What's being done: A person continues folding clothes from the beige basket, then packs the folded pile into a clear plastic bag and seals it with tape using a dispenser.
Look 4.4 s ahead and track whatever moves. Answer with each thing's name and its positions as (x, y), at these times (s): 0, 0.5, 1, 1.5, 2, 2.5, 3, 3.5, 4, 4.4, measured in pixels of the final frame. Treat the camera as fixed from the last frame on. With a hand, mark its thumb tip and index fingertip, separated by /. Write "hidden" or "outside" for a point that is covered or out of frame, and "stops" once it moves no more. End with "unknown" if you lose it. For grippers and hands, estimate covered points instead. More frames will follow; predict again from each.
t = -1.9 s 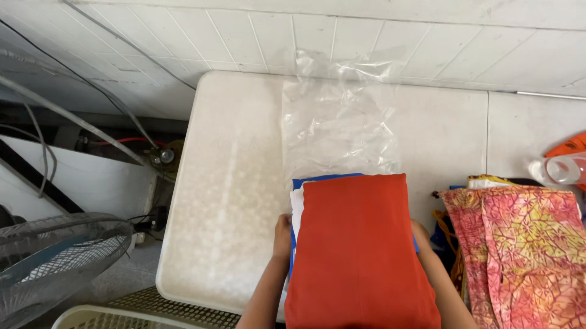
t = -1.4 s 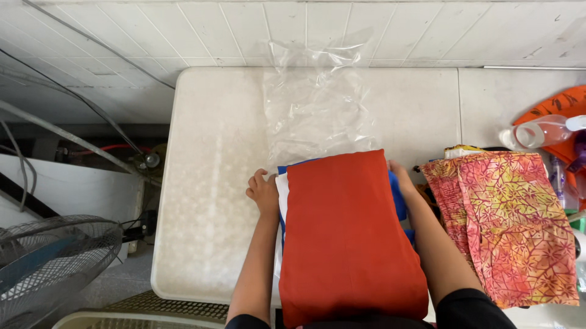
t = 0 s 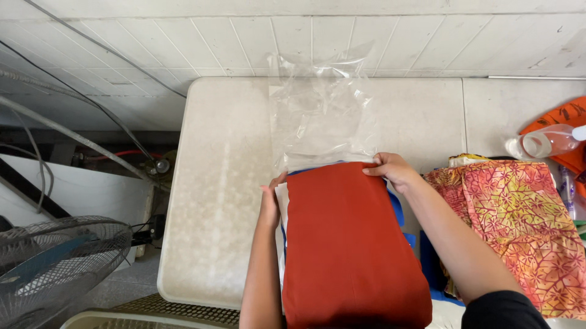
stack of folded clothes with red top: (348, 242) (349, 246) (346, 250) (342, 252) (342, 248) (339, 246) (347, 247) (360, 252) (359, 247) (357, 227)
clear plastic bag: (322, 111) (318, 116) (317, 122) (324, 160) (309, 152) (320, 146) (328, 147) (358, 147) (355, 152) (351, 146)
left hand: (274, 186)/(290, 173) (282, 187)/(289, 194) (292, 194)/(293, 182) (298, 245)/(298, 248) (283, 233)/(286, 225) (281, 234)/(280, 217) (303, 218)/(304, 215) (307, 223)/(308, 213) (296, 240)/(298, 240) (296, 223)/(303, 215)
right hand: (364, 177)/(378, 169) (367, 175)/(371, 180) (357, 187)/(372, 192) (384, 219)/(388, 238) (388, 198)/(386, 192) (369, 216)/(375, 199) (379, 218)/(379, 219) (399, 252)/(386, 245) (405, 248)/(414, 244) (421, 216)/(405, 220)

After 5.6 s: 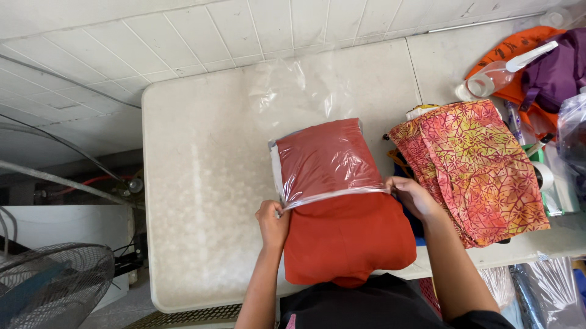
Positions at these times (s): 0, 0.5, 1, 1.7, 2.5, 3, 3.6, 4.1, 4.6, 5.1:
stack of folded clothes with red top: (339, 201) (339, 212) (338, 211) (342, 214) (350, 212) (347, 218) (340, 220) (341, 225) (340, 212) (340, 226)
clear plastic bag: (316, 133) (319, 145) (321, 151) (332, 168) (341, 177) (340, 191) (333, 192) (334, 194) (330, 175) (331, 195)
left hand: (289, 211)/(282, 218) (303, 238)/(292, 244) (270, 232)/(277, 224) (297, 206)/(288, 201) (297, 168)/(288, 167) (297, 225)/(286, 211) (287, 230)/(271, 220) (292, 232)/(293, 238) (291, 225)/(288, 223) (294, 271)/(285, 270)
right hand: (385, 195)/(387, 198) (388, 229)/(394, 239) (401, 203)/(400, 218) (374, 197)/(378, 194) (379, 159)/(372, 168) (392, 196)/(385, 191) (388, 215)/(384, 213) (379, 224)/(376, 221) (367, 226)/(366, 230) (398, 253)/(401, 258)

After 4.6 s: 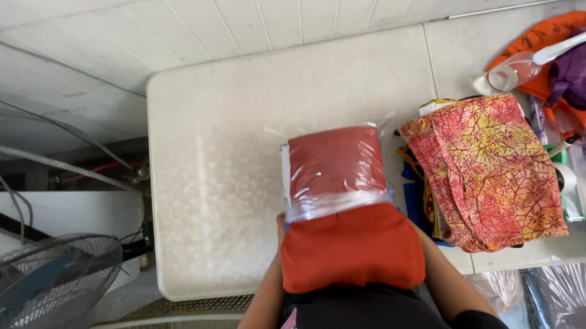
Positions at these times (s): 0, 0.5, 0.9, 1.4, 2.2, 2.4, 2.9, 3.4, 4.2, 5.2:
stack of folded clothes with red top: (344, 208) (343, 226) (337, 190) (334, 189) (335, 201) (336, 200) (336, 197) (336, 192) (348, 209) (359, 242)
clear plastic bag: (335, 170) (335, 193) (329, 156) (325, 156) (328, 175) (333, 184) (336, 199) (336, 193) (347, 204) (349, 206)
left hand: (293, 223)/(291, 220) (295, 270)/(286, 268) (285, 230)/(282, 222) (280, 232)/(284, 225) (299, 240)/(288, 239) (290, 246)/(288, 246) (297, 281)/(299, 279) (305, 285)/(301, 287) (289, 266)/(292, 260) (193, 257)/(209, 284)
right hand: (372, 222)/(371, 225) (403, 256)/(406, 261) (389, 229)/(383, 225) (390, 207)/(389, 201) (387, 258)/(393, 226) (389, 246)/(402, 252) (383, 278)/(390, 282) (393, 255)/(406, 258) (416, 251)/(412, 247) (487, 92)/(517, 72)

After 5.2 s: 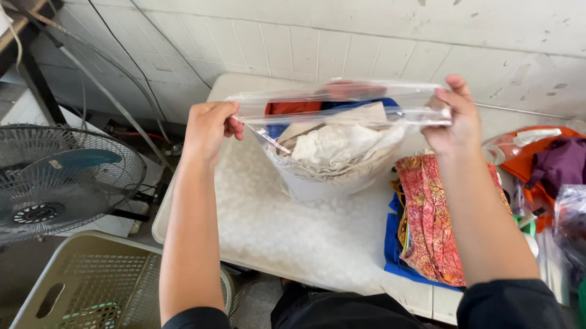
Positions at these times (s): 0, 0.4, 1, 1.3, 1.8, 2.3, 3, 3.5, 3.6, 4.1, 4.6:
stack of folded clothes with red top: (330, 142) (341, 155) (348, 152) (348, 152) (348, 152) (347, 155) (334, 151) stops
clear plastic bag: (331, 130) (343, 147) (350, 129) (355, 141) (351, 140) (352, 140) (333, 153) stops
left hand: (237, 111)/(239, 130) (265, 126)/(261, 144) (238, 91)/(233, 97) (359, 163)/(385, 55) (353, 120)/(344, 125) (346, 124)/(334, 131) (328, 191)/(333, 188) (331, 195)/(336, 191) (334, 196)/(339, 195) (340, 213)/(332, 188) (266, 173)/(267, 185)
right hand: (434, 98)/(450, 87) (436, 144)/(433, 143) (468, 95)/(454, 90) (473, 93)/(457, 93) (473, 81)/(471, 67) (327, 195)/(339, 169) (375, 221)/(355, 197) (409, 177)/(405, 169) (412, 178)/(404, 170) (404, 182)/(401, 184) (413, 188)/(408, 189)

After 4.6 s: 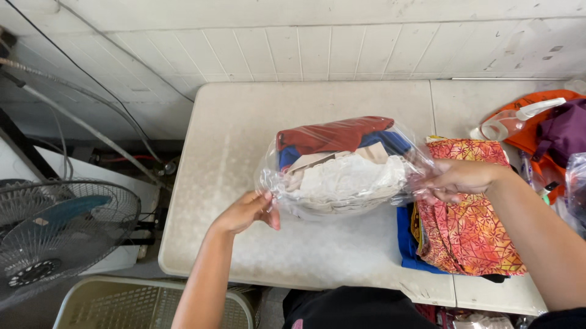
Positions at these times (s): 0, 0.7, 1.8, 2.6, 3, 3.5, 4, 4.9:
stack of folded clothes with red top: (341, 164) (341, 164) (341, 164) (337, 158) (338, 167) (347, 165) (356, 164) (354, 172)
clear plastic bag: (341, 169) (339, 157) (343, 158) (335, 160) (336, 166) (356, 167) (367, 168) (364, 176)
green tape dispenser: (546, 228) (546, 228) (546, 228) (546, 228) (546, 228) (546, 228) (551, 258) (541, 262)
left hand: (271, 201)/(274, 212) (252, 162)/(253, 161) (335, 174)/(346, 134) (336, 191)/(340, 171) (330, 183)/(336, 180) (341, 181)/(343, 181) (342, 177)/(345, 180) (341, 182)/(344, 183)
right hand: (427, 192)/(422, 193) (420, 151)/(412, 124) (418, 154)/(420, 147) (358, 162)/(348, 150) (406, 169)/(390, 159) (549, 251)/outside (538, 283)/(549, 286) (545, 309)/(545, 316)

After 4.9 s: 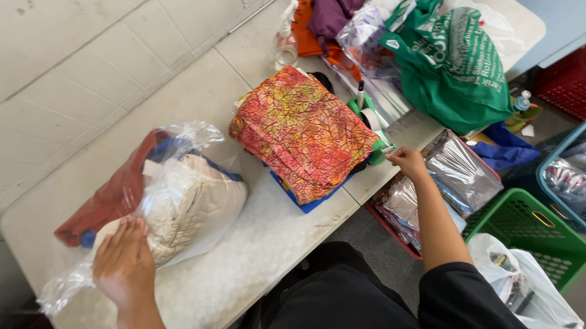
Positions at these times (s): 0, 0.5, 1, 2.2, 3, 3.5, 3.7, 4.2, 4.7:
stack of folded clothes with red top: (160, 201) (132, 217) (120, 218) (146, 207) (132, 214) (115, 222) (117, 222) (123, 221) (151, 210)
clear plastic bag: (160, 203) (134, 219) (121, 220) (146, 209) (133, 216) (116, 224) (118, 224) (124, 223) (151, 212)
strip of clear tape: (388, 152) (219, 239) (143, 220) hidden hidden hidden hidden hidden hidden
strip of clear tape: hidden hidden hidden (388, 142) (324, 216) (153, 187) (164, 187) hidden hidden
left hand: (137, 231)/(144, 228) (134, 236)/(135, 234) (124, 247)/(120, 249) (149, 247)/(152, 238) (151, 241)/(142, 235) (157, 222)/(146, 210) (160, 220)/(152, 209) (196, 222)/(179, 199) (219, 225)/(204, 198)
right hand: (397, 162)/(401, 166) (225, 251)/(228, 242) (157, 221)/(174, 212) (392, 146)/(403, 149) (328, 216)/(321, 209) (154, 187)/(169, 185) (168, 189)/(189, 177) (325, 166)/(327, 166) (382, 145)/(387, 146)

